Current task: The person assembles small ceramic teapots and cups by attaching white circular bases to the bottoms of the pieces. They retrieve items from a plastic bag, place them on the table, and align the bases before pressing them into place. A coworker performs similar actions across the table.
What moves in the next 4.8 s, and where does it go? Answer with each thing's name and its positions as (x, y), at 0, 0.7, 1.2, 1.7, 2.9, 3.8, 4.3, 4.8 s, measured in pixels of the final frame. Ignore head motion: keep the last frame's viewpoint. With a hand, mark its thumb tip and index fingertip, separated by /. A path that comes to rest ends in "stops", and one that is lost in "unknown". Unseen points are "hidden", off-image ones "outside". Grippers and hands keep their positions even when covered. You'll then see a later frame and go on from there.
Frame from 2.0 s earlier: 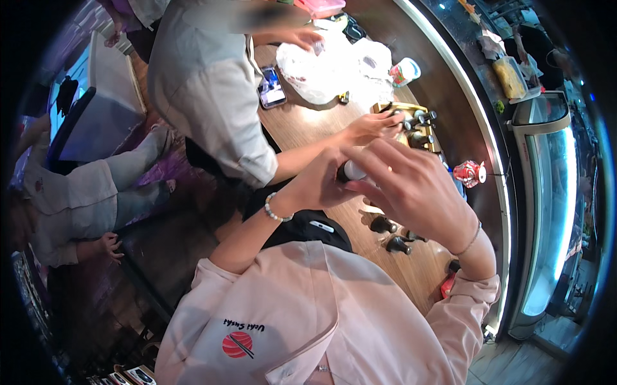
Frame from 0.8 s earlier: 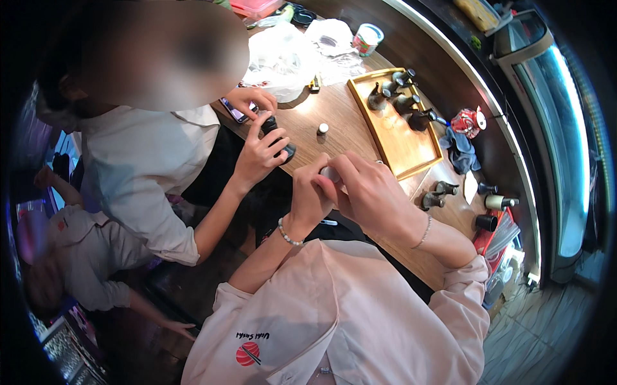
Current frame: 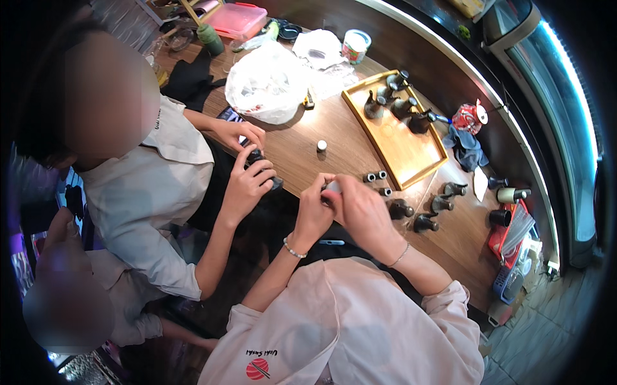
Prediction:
small dark bottle with white cap: (331, 190) (355, 144) hidden hidden hidden (351, 142) stops
white plastic cap: hidden hidden hidden hidden hidden (347, 116) (414, 194) (399, 200)
left hand: (345, 197)/(335, 180) (312, 218)/(305, 207) (305, 216)/(296, 207) (291, 232)/(282, 224) (286, 233)/(276, 227) (313, 221)/(306, 209) (365, 190)/(362, 170) (367, 186)/(366, 173)
right hand: (328, 195)/(339, 185) (350, 144)/(362, 138) (278, 92)/(267, 85) (260, 101)/(259, 94) (264, 99)/(265, 91) (342, 123)/(341, 110) (409, 197)/(411, 186) (394, 205)/(398, 194)

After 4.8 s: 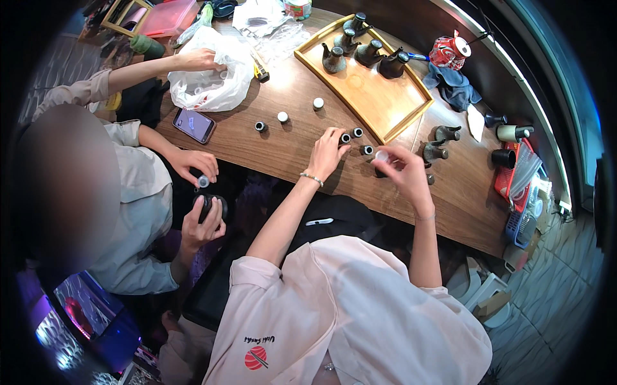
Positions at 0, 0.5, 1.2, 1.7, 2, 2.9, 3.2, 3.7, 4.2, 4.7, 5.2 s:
small dark sauce bottle: (344, 139) (335, 136) (291, 137) (275, 150) (271, 154) (265, 163) (271, 161) (285, 142) (258, 149) (245, 160) (238, 181)
white plastic cap: (382, 157) hidden hidden hidden hidden (334, 133) (311, 132) (305, 109) (262, 129) (248, 134) (246, 155)
left hand: (347, 145)/(342, 132) (340, 141)/(336, 129) (309, 144)/(297, 121) (296, 155)/(279, 132) (295, 158)/(277, 136) (295, 160)/(274, 142) (302, 159)/(281, 140) (314, 139)/(293, 121) (287, 140)/(269, 123) (277, 139)/(248, 121) (269, 162)/(247, 137)
right hand: (376, 164)/(379, 150) (340, 182)/(348, 172) (342, 168)/(345, 165) (353, 172)/(354, 174) (348, 169)/(350, 170) (335, 140)/(331, 125) (321, 145)/(301, 117) (327, 115)/(297, 101) (274, 125)/(249, 117) (271, 124)/(229, 134) (273, 145)/(219, 157)

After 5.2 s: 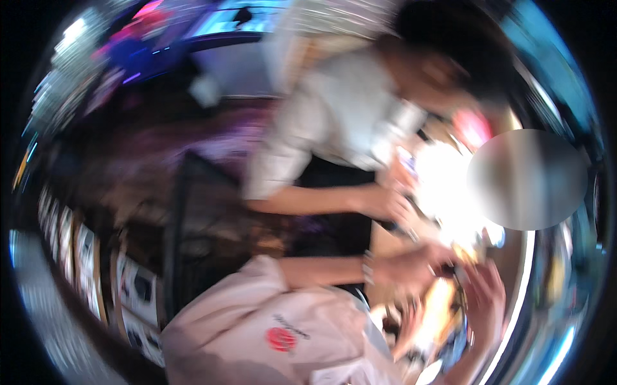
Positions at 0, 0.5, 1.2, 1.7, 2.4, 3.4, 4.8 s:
small dark sauce bottle: (444, 270) (452, 275) (452, 278) (459, 282) (452, 278) (449, 278) (446, 275)
white plastic cap: (464, 278) (465, 282) (468, 284) (472, 288) (467, 285) (466, 285) (455, 278)
left hand: (444, 280)/(462, 269) (438, 283)/(455, 270) (438, 286)/(456, 272) (438, 291)/(454, 277) (432, 289)/(448, 277) (432, 286)/(451, 272) (426, 280)/(443, 264)
right hand: (465, 287)/(464, 263) (451, 284)/(469, 285) (451, 294)/(464, 281) (451, 290)/(468, 286) (445, 288)/(461, 283) (449, 290)/(463, 288) (444, 285)/(452, 274)

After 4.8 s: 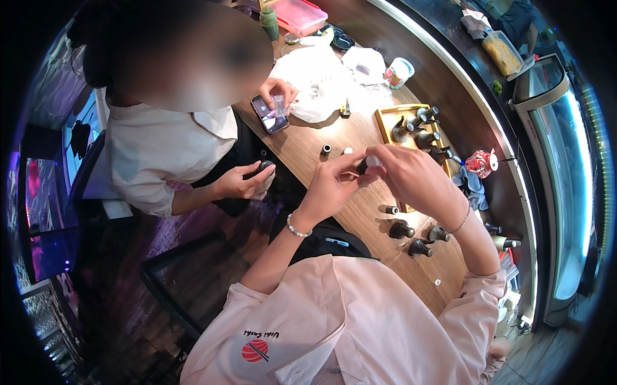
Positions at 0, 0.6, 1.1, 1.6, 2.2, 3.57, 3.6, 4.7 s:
small dark sauce bottle: (391, 210) (391, 210) (391, 210) (391, 210) (391, 210) (382, 203) stops
white plastic cap: hidden hidden hidden hidden (388, 103) (427, 192) (426, 192) (422, 205)
left hand: (362, 180)/(364, 152) (342, 210)/(340, 191) (319, 213)/(311, 200) (300, 221)/(290, 208) (339, 220)/(335, 206) (379, 212)/(385, 198) (379, 211)/(384, 196) (370, 208)/(380, 195)
right hand: (378, 173)/(373, 156) (363, 160)/(364, 153) (332, 115)/(337, 108) (311, 95)/(311, 97) (384, 108)/(386, 95) (426, 192)/(427, 186) (424, 192)/(426, 187) (418, 207)/(422, 202)

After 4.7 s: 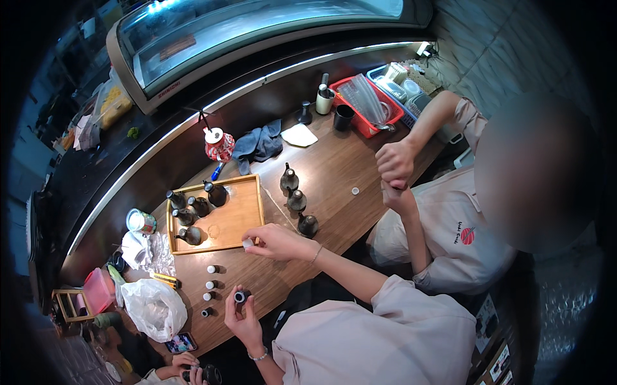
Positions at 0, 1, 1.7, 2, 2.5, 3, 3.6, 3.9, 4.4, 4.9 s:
small dark sauce bottle: (241, 296) (232, 311) (232, 317) (236, 315) (235, 314) (235, 316) stops
white plastic cap: (248, 244) (216, 299) (225, 325) (229, 327) (229, 316) (228, 324) stops
left hand: (249, 298)/(237, 288) (240, 314)/(224, 306) (238, 322)/(221, 312) (242, 321)/(224, 314) (245, 318)/(228, 311) (242, 319)/(227, 310) (242, 320)/(226, 310) (243, 319)/(223, 309) (240, 318)/(221, 309) (237, 321)/(221, 313)
right hand: (248, 252)/(246, 240) (226, 299)/(209, 297) (240, 316)/(217, 330) (241, 315)/(219, 333) (239, 318)/(227, 311) (238, 313)/(220, 327) (237, 312)/(220, 329) (238, 324)/(227, 316) (233, 327)/(220, 317) (235, 315)/(217, 326)

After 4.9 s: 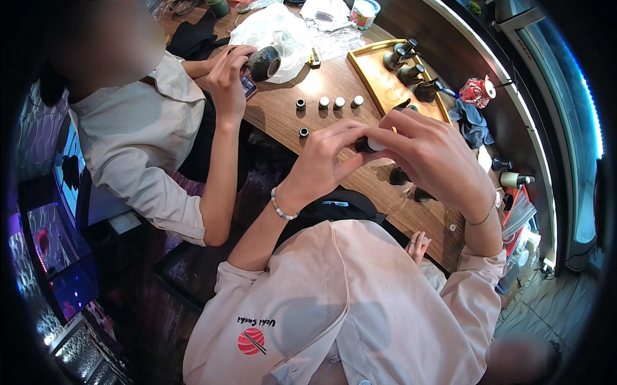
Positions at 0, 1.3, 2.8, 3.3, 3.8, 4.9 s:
small dark sauce bottle: (362, 145) (372, 145) (376, 129) (372, 132) (367, 127) (264, 135)
white plastic cap: (375, 143) (384, 144) (389, 128) (388, 131) (379, 122) hidden
left hand: (363, 155)/(371, 134) (377, 159)/(383, 138) (380, 145)/(383, 119) (374, 149)/(379, 123) (377, 148)/(377, 119) (290, 137)/(278, 122)
right hand: (391, 156)/(372, 135) (395, 160)/(403, 150) (401, 149)/(386, 115) (380, 142)/(403, 132) (379, 142)/(388, 114) (268, 136)/(241, 142)

